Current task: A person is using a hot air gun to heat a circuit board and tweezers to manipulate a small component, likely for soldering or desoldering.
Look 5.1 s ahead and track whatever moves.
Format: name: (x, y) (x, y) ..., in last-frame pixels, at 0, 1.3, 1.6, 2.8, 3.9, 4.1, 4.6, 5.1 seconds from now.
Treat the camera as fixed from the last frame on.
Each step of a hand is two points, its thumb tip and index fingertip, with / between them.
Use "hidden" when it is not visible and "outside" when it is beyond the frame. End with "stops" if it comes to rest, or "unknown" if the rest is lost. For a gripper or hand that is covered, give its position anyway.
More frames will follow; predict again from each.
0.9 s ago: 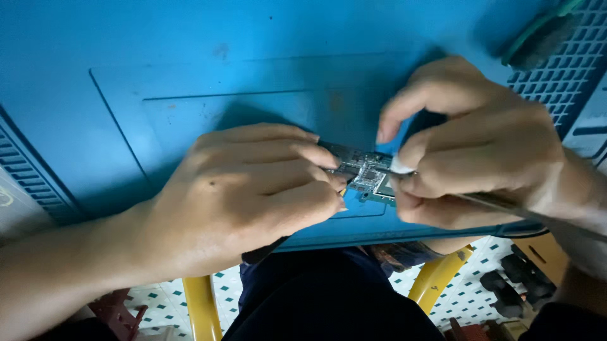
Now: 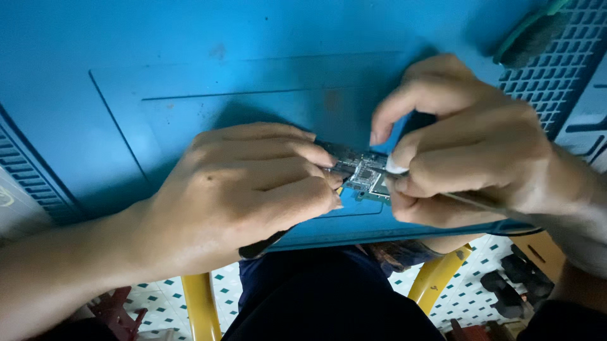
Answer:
small circuit board: (366, 174) (359, 169) (364, 172) (388, 170) (386, 179) stops
silver metal tweezers: (460, 198) (453, 207) (471, 197) (402, 257) (392, 259) (392, 260) (391, 256) (384, 251)
left hand: (337, 202)/(326, 199) (341, 207)/(322, 201) (344, 203)/(319, 203) (356, 211)/(333, 210) (356, 215)/(330, 221) (355, 218)/(331, 222) (353, 214)/(329, 219) (359, 214)/(332, 221)
right hand: (391, 204)/(413, 201) (386, 212)/(398, 208) (406, 214)/(422, 201) (370, 223)/(386, 233) (365, 226)/(378, 235) (366, 224)/(379, 236) (365, 224)/(376, 229) (360, 222)/(374, 233)

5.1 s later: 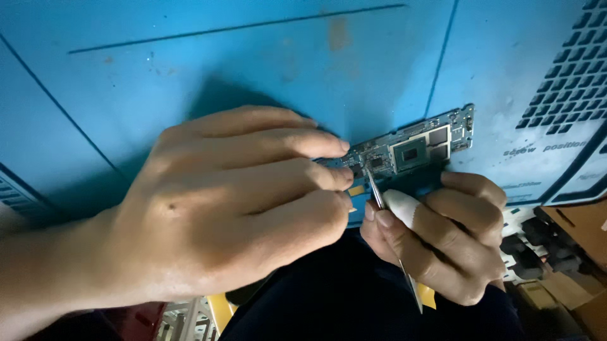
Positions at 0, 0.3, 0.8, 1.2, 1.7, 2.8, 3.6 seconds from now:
small circuit board: (394, 155) (394, 156) (395, 156) (394, 151) (395, 138) (353, 179) (325, 172)
silver metal tweezers: (394, 237) (398, 241) (396, 240) (393, 236) (392, 226) (361, 237) (386, 188)
black tweezers: hidden hidden hidden hidden hidden (261, 171) (246, 188)
left hand: (360, 204)/(326, 213) (358, 205)/(324, 213) (356, 206)/(326, 209) (352, 207)/(332, 204) (346, 197)/(330, 193) (329, 160)/(327, 166) (329, 169)/(315, 181)
right hand: (366, 204)/(382, 217) (369, 208)/(385, 220) (364, 203)/(379, 211) (367, 200)/(379, 213) (363, 190)/(376, 203) (325, 203)/(322, 192) (325, 182)/(339, 138)

